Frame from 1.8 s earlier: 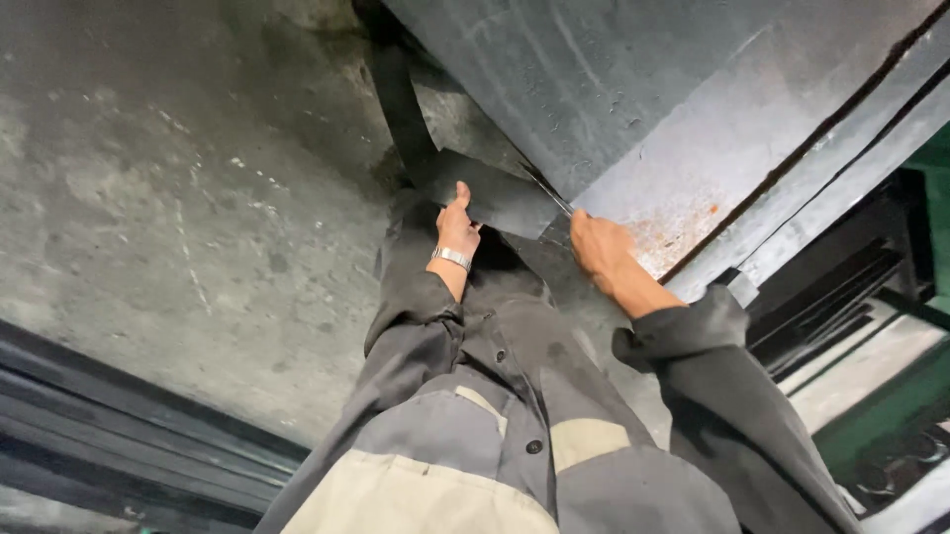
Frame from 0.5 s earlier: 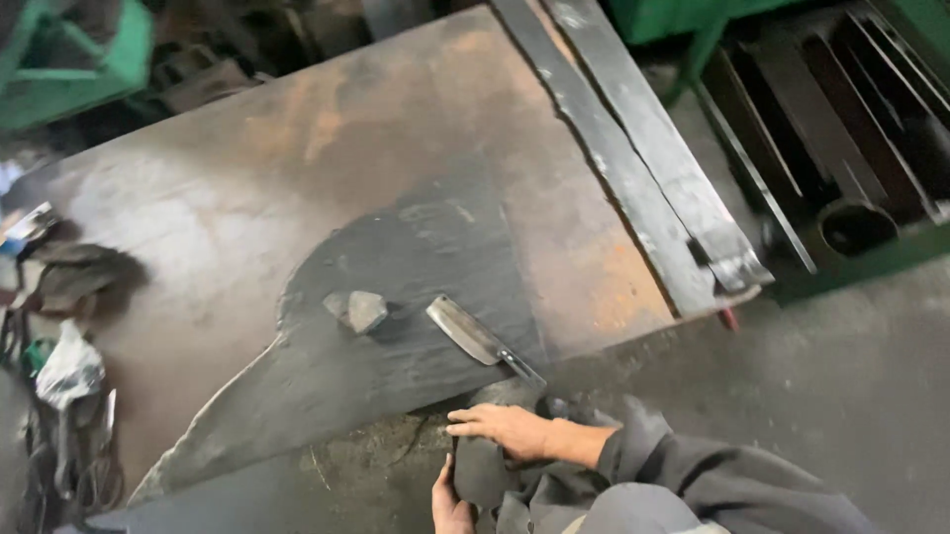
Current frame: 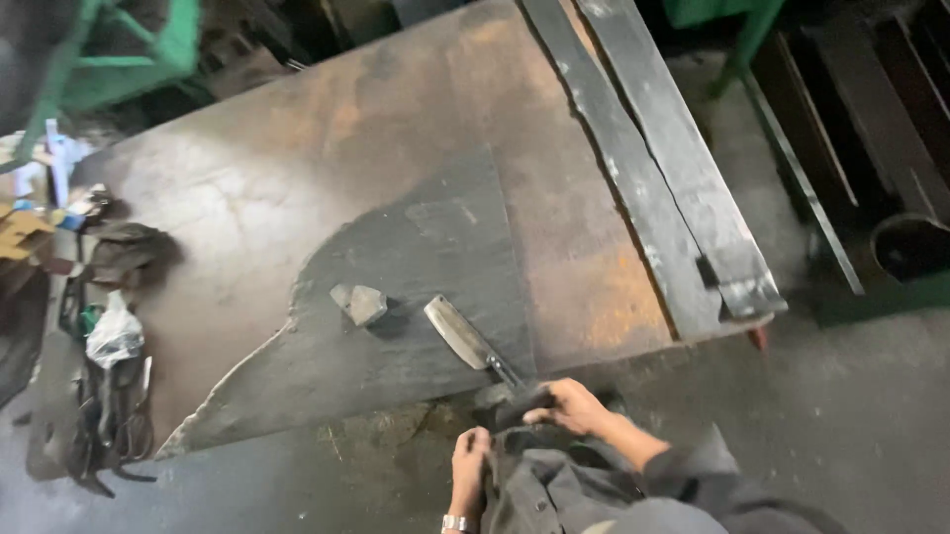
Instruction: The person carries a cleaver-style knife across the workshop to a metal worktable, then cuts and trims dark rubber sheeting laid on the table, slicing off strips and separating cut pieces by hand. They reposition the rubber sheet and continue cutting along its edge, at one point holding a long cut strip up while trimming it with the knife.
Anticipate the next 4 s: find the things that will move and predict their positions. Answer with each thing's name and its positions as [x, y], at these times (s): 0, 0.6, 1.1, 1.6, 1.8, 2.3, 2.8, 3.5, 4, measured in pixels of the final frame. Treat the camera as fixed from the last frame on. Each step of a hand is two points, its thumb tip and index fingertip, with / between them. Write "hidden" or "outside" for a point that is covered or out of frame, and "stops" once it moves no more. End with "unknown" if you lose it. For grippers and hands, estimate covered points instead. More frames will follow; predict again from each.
long dark rubber strip: [512, 423] [752, 390] [660, 158] [578, 141] [563, 103] [537, 115] [567, 219] [579, 239] [549, 206]
left hand: [476, 424]/[483, 427] [741, 448]/[736, 420] [688, 149]/[691, 176] outside/[530, 1] outside [568, 243]/[546, 243] [580, 328]/[566, 319] [605, 345]/[594, 324] [604, 391]/[574, 374]
right hand: [525, 417]/[529, 403] [764, 393]/[720, 387] [705, 452]/[704, 431] unknown

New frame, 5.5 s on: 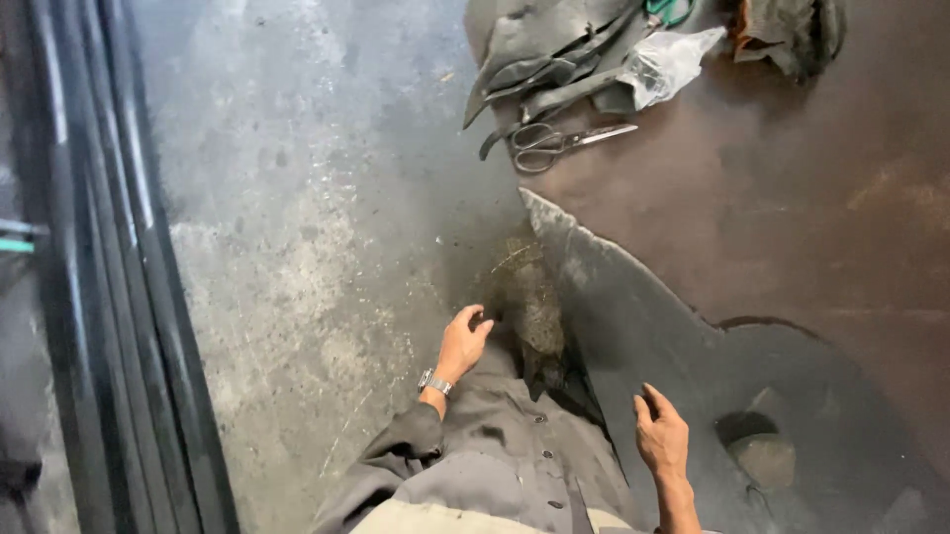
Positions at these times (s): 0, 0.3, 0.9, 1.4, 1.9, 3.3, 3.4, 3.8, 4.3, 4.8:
small square rubber piece: [615, 98] [615, 98] [631, 95] [655, 75] [602, 445] outside outside outside outside outside
left hand: [490, 323]/[482, 308] [543, 195]/[547, 169] [611, 114]/[643, 87] [639, 65]/[657, 55] [596, 411]/[618, 421] outside outside outside outside outside
right hand: [636, 401]/[646, 388] [630, 375]/[642, 374] [521, 419]/[528, 432] [499, 433]/[498, 442] [552, 477]/[569, 478] outside outside outside outside outside

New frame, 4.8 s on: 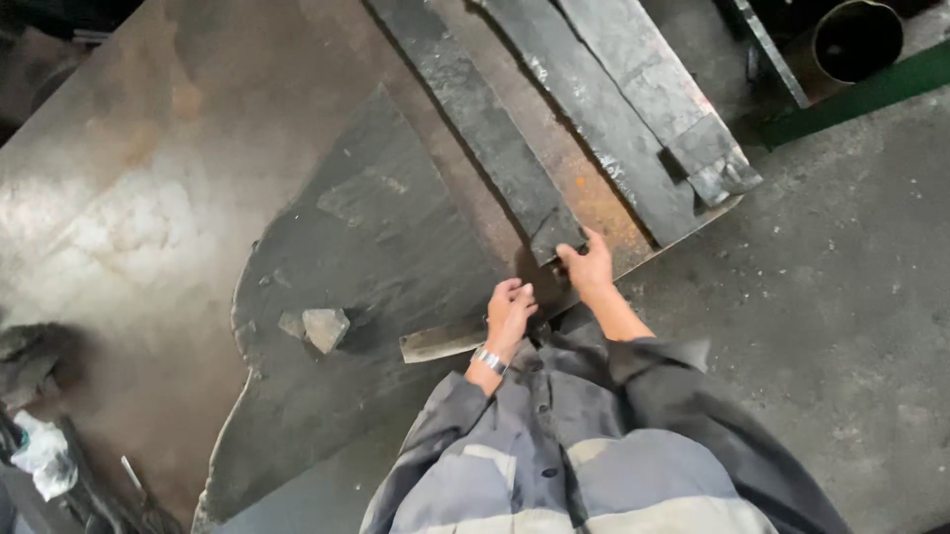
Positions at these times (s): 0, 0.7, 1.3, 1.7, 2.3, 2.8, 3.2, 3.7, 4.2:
long dark rubber strip: [463, 107] [463, 107] [432, 58] [454, 67] [481, 84] [559, 123] [609, 142] [627, 15] outside
small square rubber piece: [555, 237] [555, 231] [546, 226] [550, 207] [599, 178] [793, 190] [858, 251] [758, 121] [691, 82]
left hand: [528, 287]/[522, 281] [518, 269]/[516, 266] [543, 249]/[522, 228] [538, 213]/[535, 210] [592, 179]/[578, 171] [510, 126]/[528, 137] [515, 79]/[495, 78] outside [521, 108]/[514, 110]
right hand: [559, 247]/[574, 228] [553, 236]/[588, 198] [550, 249]/[556, 210] [588, 240]/[584, 191] [618, 165]/[620, 170] [789, 216]/[758, 170] [858, 250]/[846, 233] [773, 108]/[764, 90] [699, 72]/[697, 65]

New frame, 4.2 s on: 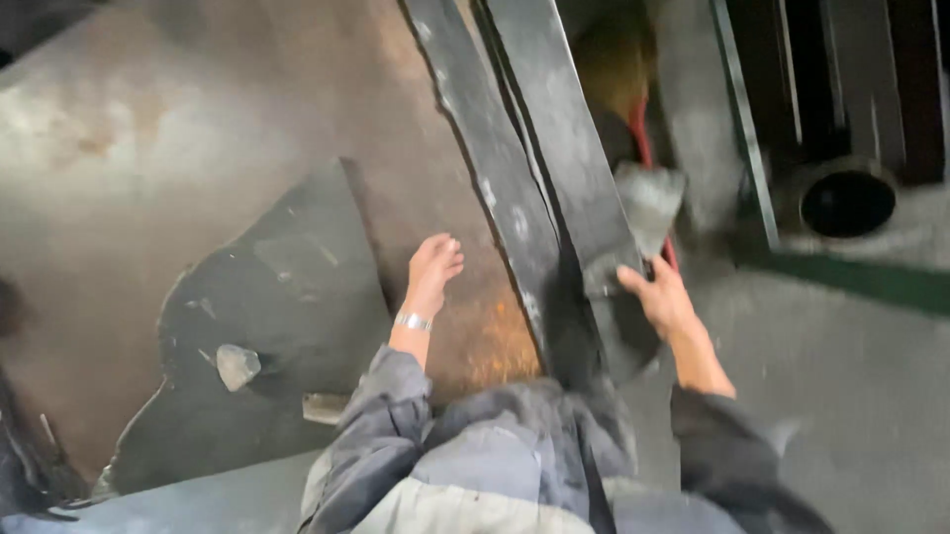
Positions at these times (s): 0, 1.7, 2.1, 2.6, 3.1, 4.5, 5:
cleaver knife with black handle: [330, 408] [330, 408] [330, 408] [316, 407] [306, 332] stops
large curved-edge rubber sheet: [267, 341] [267, 341] [267, 341] [267, 341] [267, 341] [262, 360] [222, 402]
left hand: [453, 243]/[451, 234] [345, 489]/[351, 486] outside [249, 525]/[262, 515] [196, 502]/[215, 489] [165, 475]/[189, 463] outside/[153, 523]
right hand: [619, 275]/[627, 257] [480, 413]/[502, 373] [384, 449]/[372, 412] [355, 431]/[349, 408] [357, 383]/[378, 369] [361, 413]/[378, 406] [317, 420]/[323, 419]

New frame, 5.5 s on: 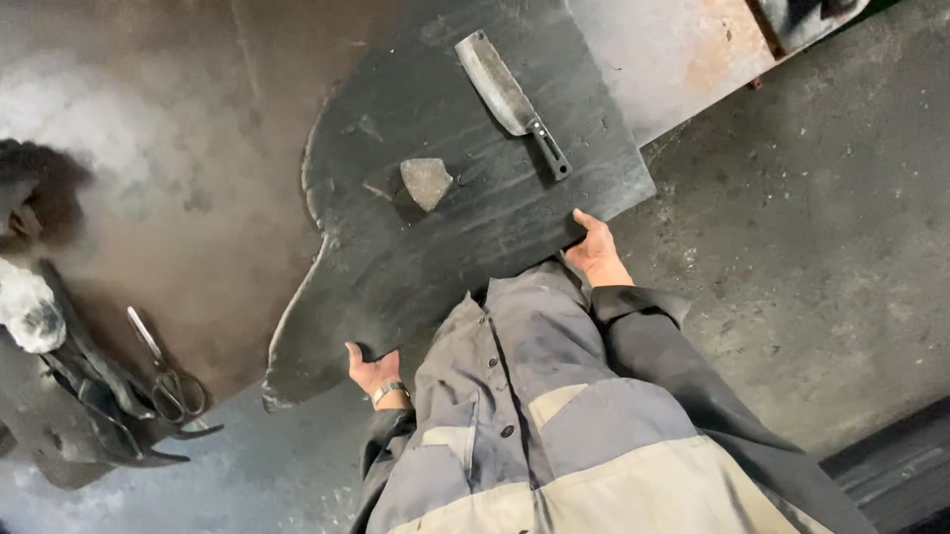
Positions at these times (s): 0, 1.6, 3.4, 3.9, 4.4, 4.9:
cleaver knife with black handle: [508, 101] [508, 101] hidden [708, 315] [749, 241] [630, 286]
large curved-edge rubber sheet: [453, 185] [666, 241] [674, 268] stops
left hand: [345, 340]/[354, 322] [472, 215]/[487, 212] [432, 264]/[437, 262] [469, 279]/[467, 276] [454, 289]/[456, 285] [410, 231]/[429, 228]
right hand: [577, 209]/[565, 206] [639, 386]/[656, 384] unknown

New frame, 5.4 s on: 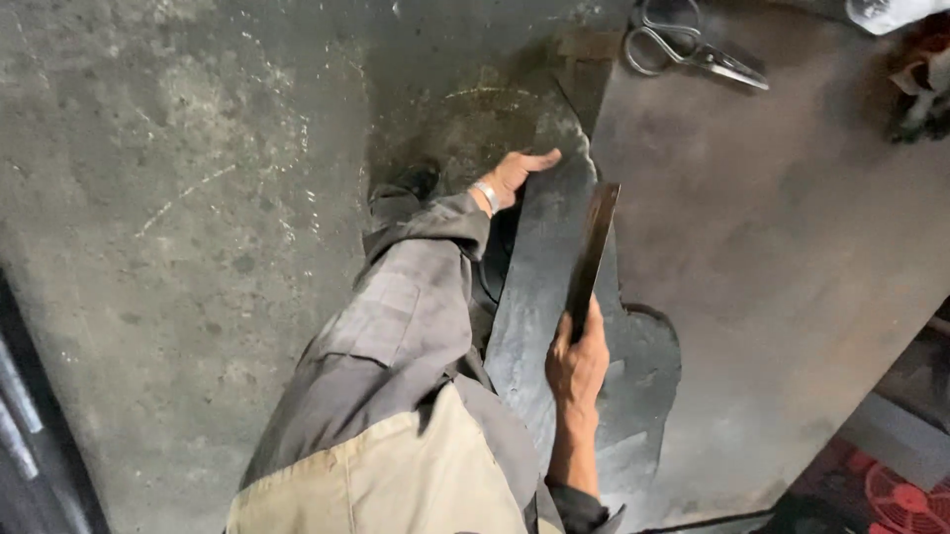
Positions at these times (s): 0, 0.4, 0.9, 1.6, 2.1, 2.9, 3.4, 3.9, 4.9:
cleaver knife with black handle: [592, 260] [599, 165] [594, 157] [591, 190] [585, 216] [569, 210] [559, 212] [553, 231] [557, 284]
large curved-edge rubber sheet: [579, 341] [564, 328] [564, 329] [565, 334] [556, 327] [559, 339] [558, 341] [560, 363] [575, 362]
left hand: [549, 149]/[547, 156] [561, 145]/[565, 153] [560, 145]/[562, 150] [548, 146]/[546, 160] [535, 154]/[535, 158] [538, 194]/[542, 206] [520, 194]/[525, 204] [513, 213]/[517, 229] [520, 240]/[517, 265]
right hand: [566, 315]/[586, 289] [592, 221]/[602, 200] [597, 208]/[609, 214] [594, 239]/[606, 241] [586, 267]/[599, 264] [568, 266]/[578, 265] [568, 272]/[576, 269] [558, 282]/[565, 282] [554, 338]/[564, 335]

